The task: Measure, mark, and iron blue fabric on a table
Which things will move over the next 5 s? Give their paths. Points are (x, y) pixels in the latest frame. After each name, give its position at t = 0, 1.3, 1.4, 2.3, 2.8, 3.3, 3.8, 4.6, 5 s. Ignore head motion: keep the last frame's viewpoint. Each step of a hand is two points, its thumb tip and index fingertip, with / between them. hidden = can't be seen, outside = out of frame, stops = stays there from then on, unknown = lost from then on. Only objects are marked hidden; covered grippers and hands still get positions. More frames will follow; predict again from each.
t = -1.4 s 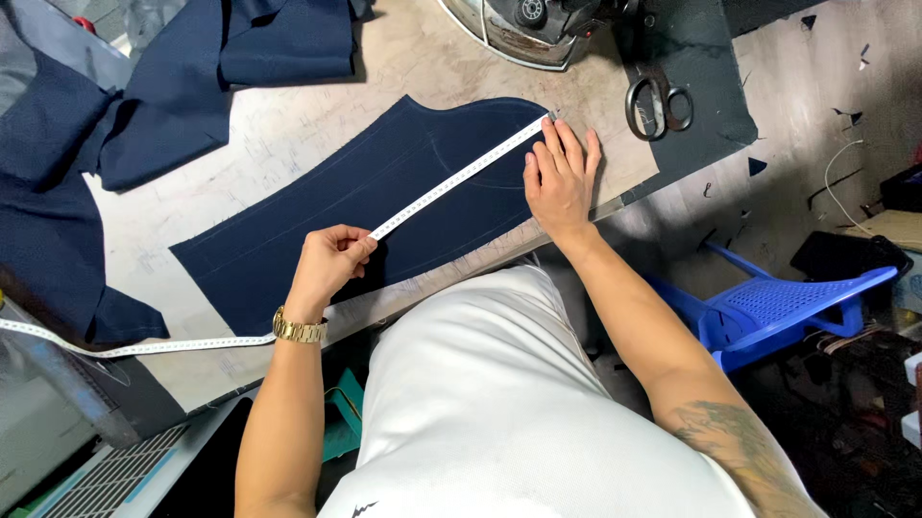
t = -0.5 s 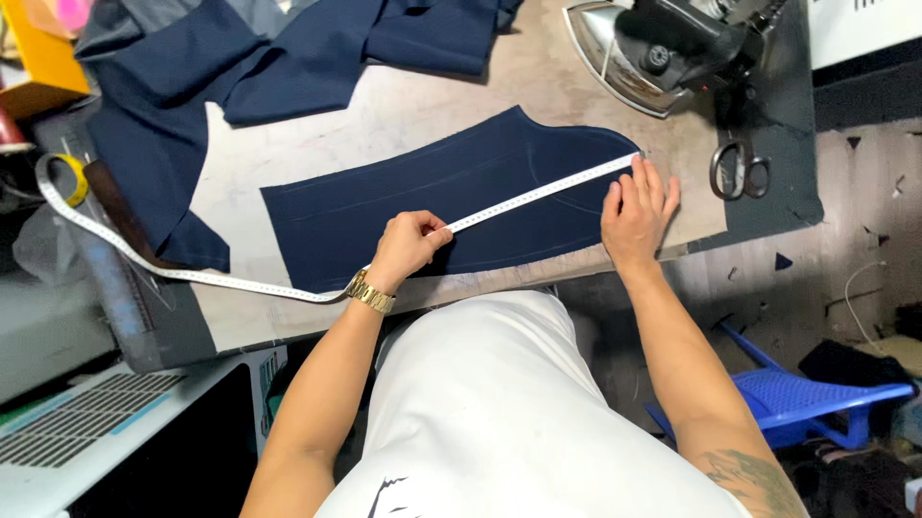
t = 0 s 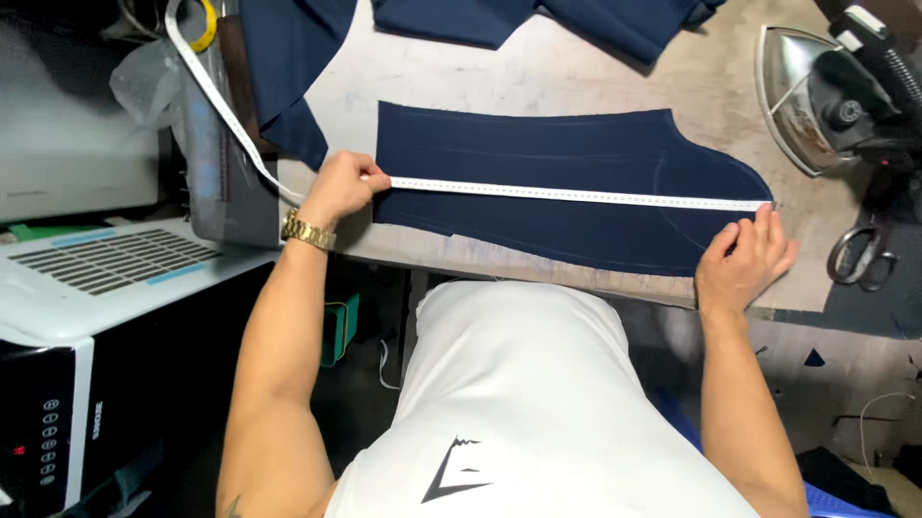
white and yellow measuring tape: (411, 184) (386, 164) (386, 164) (387, 165) (386, 165) (386, 164) (384, 171) (387, 168) (387, 180)
left hand: (388, 181)/(380, 190) (362, 160)/(348, 165) (361, 161)/(349, 166) (363, 161)/(350, 165) (363, 161)/(350, 165) (363, 161)/(350, 166) (356, 184)/(352, 170) (346, 168)/(335, 171) (333, 182)/(328, 186)

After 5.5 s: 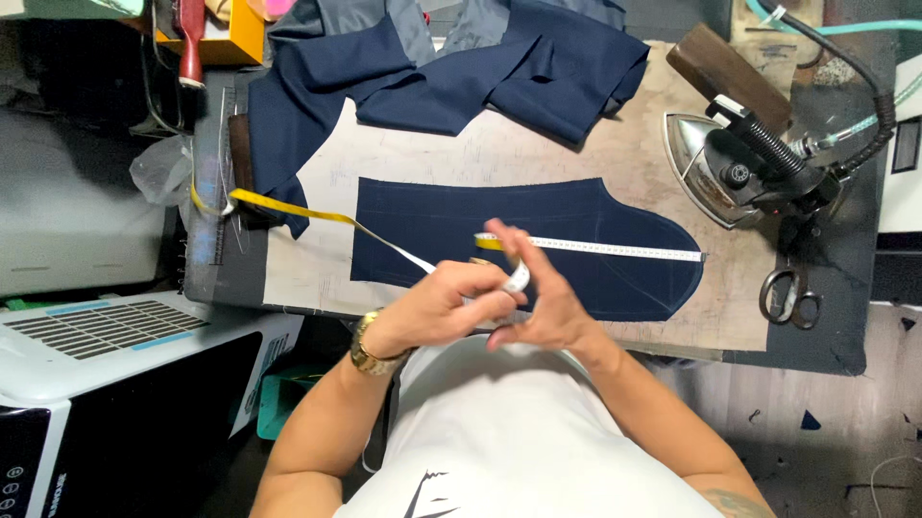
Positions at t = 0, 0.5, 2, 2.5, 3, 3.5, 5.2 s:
white and yellow measuring tape: (439, 270) (413, 267) hidden hidden hidden hidden hidden
navy fabric sleeve piece: (530, 237) (530, 237) (530, 237) (530, 237) (524, 251) (513, 260) (503, 257)
steam iron with black handle: (742, 170) (742, 170) (742, 170) (742, 170) (742, 170) (742, 170) (821, 54)
left hand: (509, 296)/(506, 307) (332, 210)/(277, 174) unknown
right hand: (484, 352)/(513, 229) (494, 295)/(488, 295) (488, 272)/(498, 266) (671, 301)/(685, 304) (682, 275)/(710, 277) (660, 284)/(679, 274) outside

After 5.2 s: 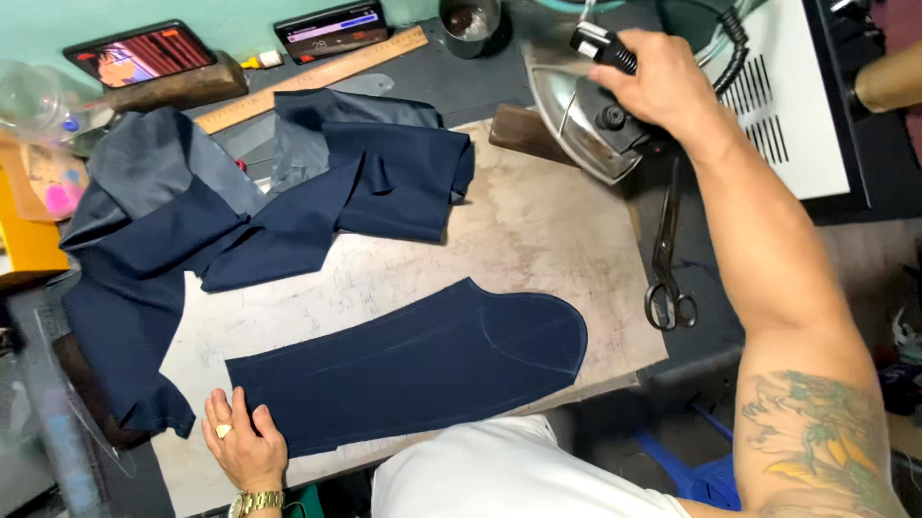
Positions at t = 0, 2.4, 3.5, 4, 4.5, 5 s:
steam iron with black handle: (605, 112) (604, 49) stops
pink tailor's chalk: (60, 200) (60, 200) (60, 200) (60, 200) (66, 174) (305, 326)
left hand: (260, 407)/(240, 389) outside (62, 401)/(67, 391) (64, 200)/(62, 189) (65, 180)/(50, 183) (299, 321)/(302, 321)
right hand: (590, 76)/(612, 68) (356, 471)/(365, 406) (354, 434)/(373, 442) unknown

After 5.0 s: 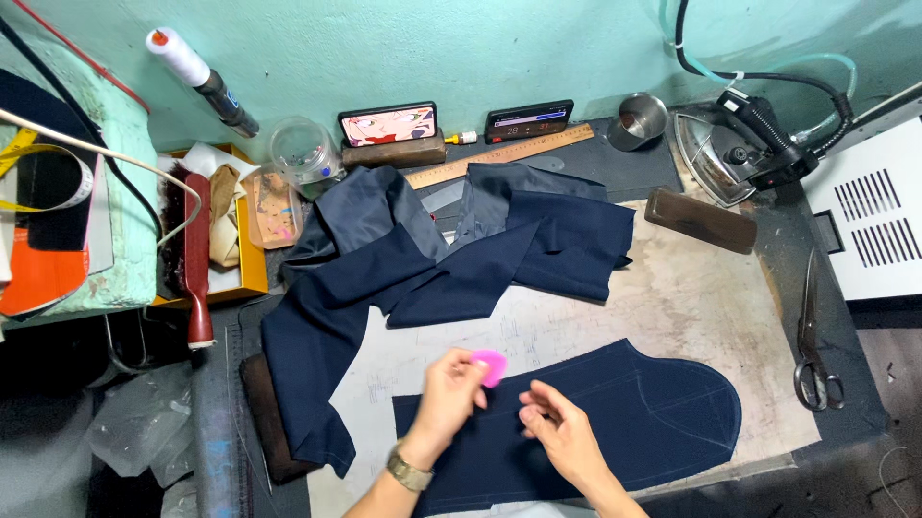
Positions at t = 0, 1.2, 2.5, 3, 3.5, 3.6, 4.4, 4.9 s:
pink tailor's chalk: (488, 367) outside (783, 381) (755, 374) (748, 371) (749, 371) (728, 396) (712, 410)
clear curved ruler: (444, 196) (605, 70) (582, 467) (570, 476) (637, 395) (548, 446) (583, 441) (575, 440)
left hand: (482, 361)/(482, 362) (539, 120)/(553, 105) (605, 453)/(604, 426) (594, 463)/(596, 433) (613, 432)/(606, 407) (559, 457)/(549, 435) (515, 449)/(524, 460) (583, 460)/(567, 436)
right hand: (526, 411)/(529, 387) outside (777, 387)/(768, 370) (751, 380)/(742, 364) (743, 374)/(736, 366) (747, 374)/(738, 368) (722, 396)/(712, 386) (706, 413)/(702, 406)

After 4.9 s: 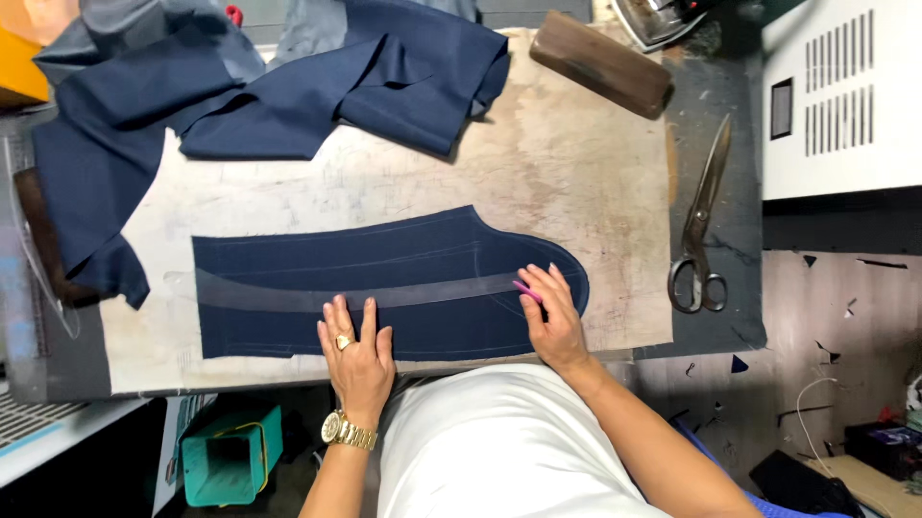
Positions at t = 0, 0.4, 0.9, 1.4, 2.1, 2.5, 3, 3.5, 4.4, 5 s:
pink tailor's chalk: (526, 289) (526, 293) (526, 293) (526, 292) (512, 245) (513, 214) (513, 214) (513, 214) (491, 289) (495, 243)
clear curved ruler: (353, 299) (354, 299) (356, 300) (356, 299) (354, 299) (359, 302) (358, 301) (358, 299) (350, 279) (339, 245)
left hand: (386, 326)/(370, 300) (382, 326)/(372, 301) (382, 326)/(372, 301) (382, 326)/(373, 300) (382, 328)/(372, 301) (382, 329)/(371, 303) (381, 329)/(371, 302) (381, 327)/(371, 303) (371, 318)/(358, 291) (388, 275)/(376, 249)
right hand: (520, 292)/(520, 284) (521, 295)/(522, 289) (520, 296)/(521, 291) (520, 295)/(520, 289) (512, 250)/(505, 241) (545, 179)/(538, 180) (554, 177)/(540, 177) (533, 192)/(531, 181) (484, 291)/(490, 290) (486, 244)/(492, 245)

